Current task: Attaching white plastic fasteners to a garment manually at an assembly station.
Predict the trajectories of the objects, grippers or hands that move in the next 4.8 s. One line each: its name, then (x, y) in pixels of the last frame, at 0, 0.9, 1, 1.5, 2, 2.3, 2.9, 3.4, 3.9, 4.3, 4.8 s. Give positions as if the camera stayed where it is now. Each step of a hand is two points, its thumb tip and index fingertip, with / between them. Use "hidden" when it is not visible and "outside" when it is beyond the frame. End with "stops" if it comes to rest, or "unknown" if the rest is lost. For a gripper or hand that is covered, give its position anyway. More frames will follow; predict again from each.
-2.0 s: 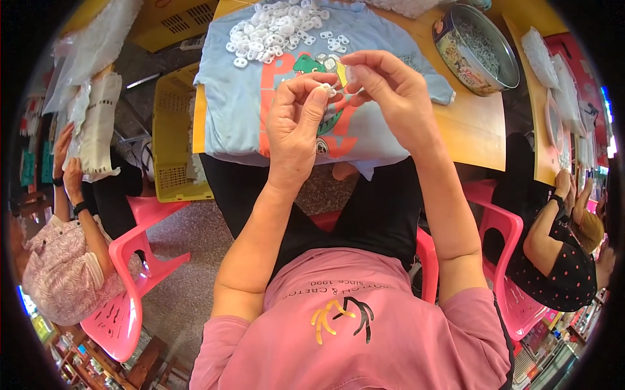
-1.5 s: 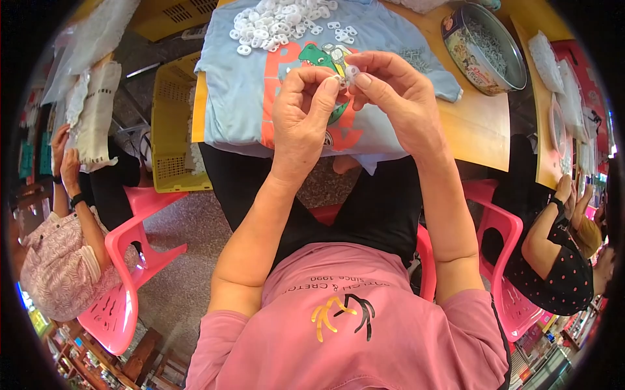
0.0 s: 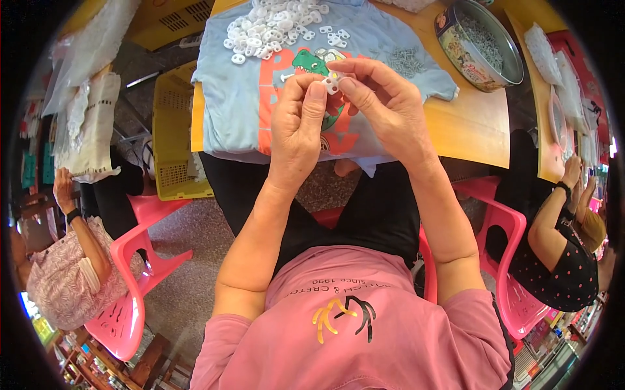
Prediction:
white plastic fastener plate: (330, 87) (322, 93) (321, 95) (322, 100) (206, 46) hidden hidden hidden hidden hidden hidden
round white plastic fastener piece: (333, 77) (322, 87) (321, 88) hidden hidden hidden hidden hidden hidden hidden hidden
white plastic fastener plate: hidden hidden hidden hidden hidden hidden hidden (339, 81) (332, 87) (345, 104) (353, 114)
left hand: (319, 86)/(328, 86) (320, 96)/(334, 69) (320, 97)/(336, 71) (330, 106)/(335, 78) (335, 88)/(327, 60) (350, 99)/(355, 84) (343, 97)/(349, 84) (335, 87)/(336, 83) (328, 91)/(331, 87) (340, 105)/(341, 99) (348, 117)/(350, 110)
right hand: (345, 83)/(334, 68) (337, 91)/(319, 79) (337, 94)/(319, 81) (340, 100)/(325, 88) (237, 33)/(231, 26) (289, 4)/outside (321, 36)/(322, 30) (347, 77)/(339, 68) (350, 96)/(347, 83) (410, 84)/(411, 78) (376, 58)/(379, 53)

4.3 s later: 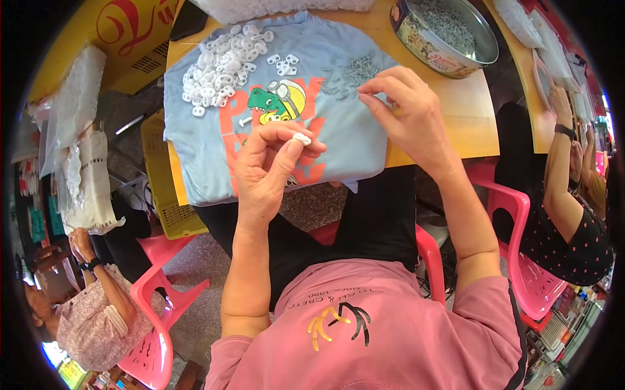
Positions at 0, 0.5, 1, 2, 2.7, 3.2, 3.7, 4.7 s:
white plastic fastener plate: (302, 139) (312, 148) (313, 145) (310, 138) (292, 123) stops
left hand: (297, 142)/(298, 135) (307, 152)/(308, 144) (310, 149)/(311, 141) (306, 143)/(306, 135) (286, 127)/(287, 123) (292, 129)/(292, 124) stops
right hand: (371, 96)/(370, 89) (330, 76)/(333, 70) (311, 61)/(308, 54) (320, 72)/(320, 66) (317, 114)/(309, 106) (310, 122)/(300, 106) (310, 121)/(300, 104) (309, 123)/(301, 120)

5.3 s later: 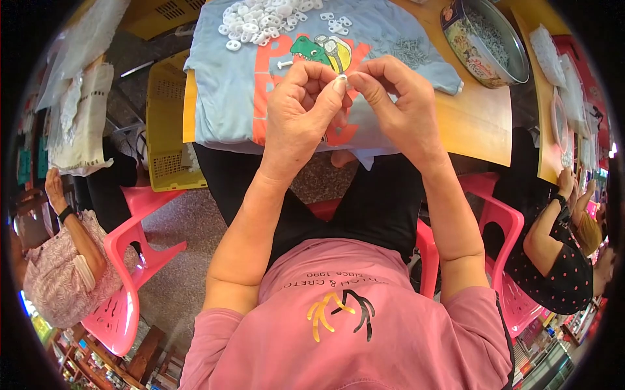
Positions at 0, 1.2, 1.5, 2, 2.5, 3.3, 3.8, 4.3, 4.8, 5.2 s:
white plastic fastener plate: (342, 79) (338, 75) (338, 81) (341, 84) (338, 79) (333, 71) (339, 77) (333, 80) (339, 80) (349, 95)
left hand: (341, 83)/(339, 82) (331, 73)/(333, 76) (329, 74)/(336, 81) (331, 80)/(336, 86) (327, 77)/(332, 83) (330, 76)/(332, 75) (336, 80)/(336, 81) (334, 85)/(334, 85) (336, 87)/(338, 87) (346, 101)/(343, 102)
right hand: (356, 76)/(359, 75) (353, 75)/(356, 71) (354, 79)/(356, 76) (350, 78)/(357, 79) (337, 79)/(344, 80) (344, 85)/(345, 82) (361, 83)/(365, 74) (353, 88)/(355, 83) (355, 61)/(354, 65) (246, 37)/(241, 35)

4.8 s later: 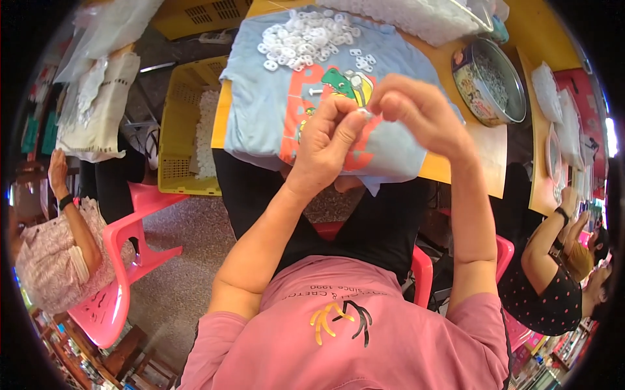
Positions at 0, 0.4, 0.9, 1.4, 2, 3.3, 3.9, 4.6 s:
white plastic fastener plate: (364, 113) (372, 127) (371, 123) (358, 108) (358, 106) (356, 103) (357, 106) (344, 114)
round white plastic fastener piece: hidden (274, 63) (325, 48) (384, 102) (374, 103) (367, 99) (363, 98) (350, 105)
left hand: (362, 119)/(362, 119) (369, 132)/(365, 132) (367, 127)/(366, 127) (354, 110)/(356, 110) (357, 111)/(355, 110) (354, 106)/(355, 105) (351, 106)/(356, 106) (318, 116)/(347, 77)
right hand: (381, 99)/(379, 102) (284, 58)/(280, 55) (333, 46)/(325, 44) (396, 102)/(379, 89) (389, 107)/(378, 95) (375, 109)/(375, 93) (370, 107)/(368, 94) (362, 111)/(351, 100)

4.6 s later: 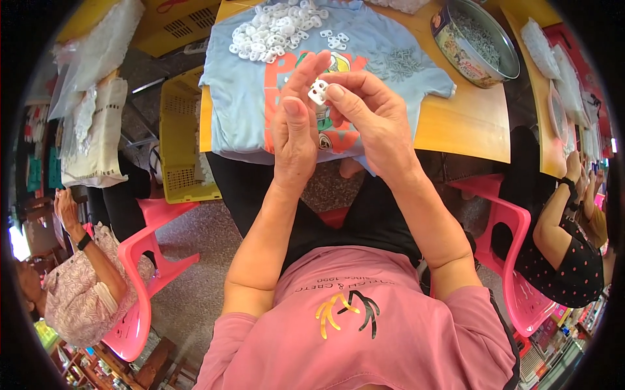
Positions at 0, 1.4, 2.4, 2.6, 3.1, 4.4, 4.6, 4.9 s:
white plastic fastener plate: (316, 97) (300, 109) hidden hidden hidden hidden hidden hidden
round white plastic fastener piece: (320, 87) (300, 104) hidden hidden hidden hidden hidden hidden
white plastic fastener plate: hidden hidden hidden hidden hidden (291, 49) (319, 56) (338, 86)
left hand: (284, 103)/(314, 60) (296, 117)/(336, 85) (371, 131)/(378, 124) (372, 130)/(379, 124) (371, 130)/(378, 124) (348, 107)/(358, 102) (317, 84)/(318, 75) (330, 91)/(333, 88)
right hand: (333, 90)/(322, 81) (317, 109)/(309, 104) (294, 53)/(287, 46) (290, 61)/(285, 56) (295, 58)/(291, 52) (295, 50)/(298, 48) (325, 52)/(327, 59) (349, 86)/(346, 87)

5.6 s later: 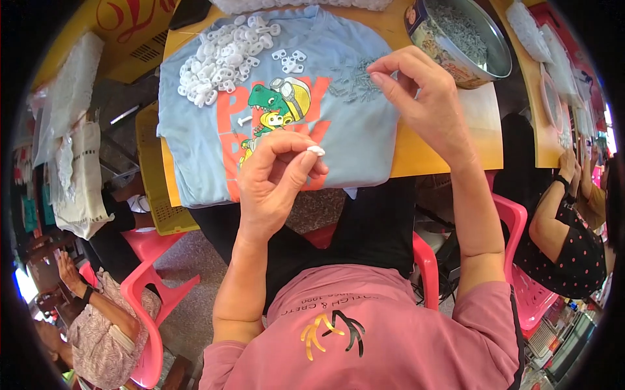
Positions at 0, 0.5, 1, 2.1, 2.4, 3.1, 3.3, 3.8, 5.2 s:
white plastic fastener plate: (315, 150) (322, 154) (323, 151) (304, 130) (305, 130) (308, 131) (307, 132) (303, 130) (302, 126)
left hand: (310, 156)/(312, 147) (316, 160)/(317, 149) (317, 157)/(318, 146) (297, 136)/(301, 129) (300, 136)/(302, 130) (304, 137)/(304, 131) (304, 137)/(304, 131) (302, 136)/(300, 132) (298, 130)/(300, 130)
right hand: (381, 79)/(380, 73) (349, 77)/(347, 69) (331, 76)/(338, 67) (329, 130)/(316, 120) (331, 118)/(323, 120) (317, 118)/(316, 121) (316, 119)/(315, 121) (313, 119)/(314, 118) (311, 121)/(313, 112)

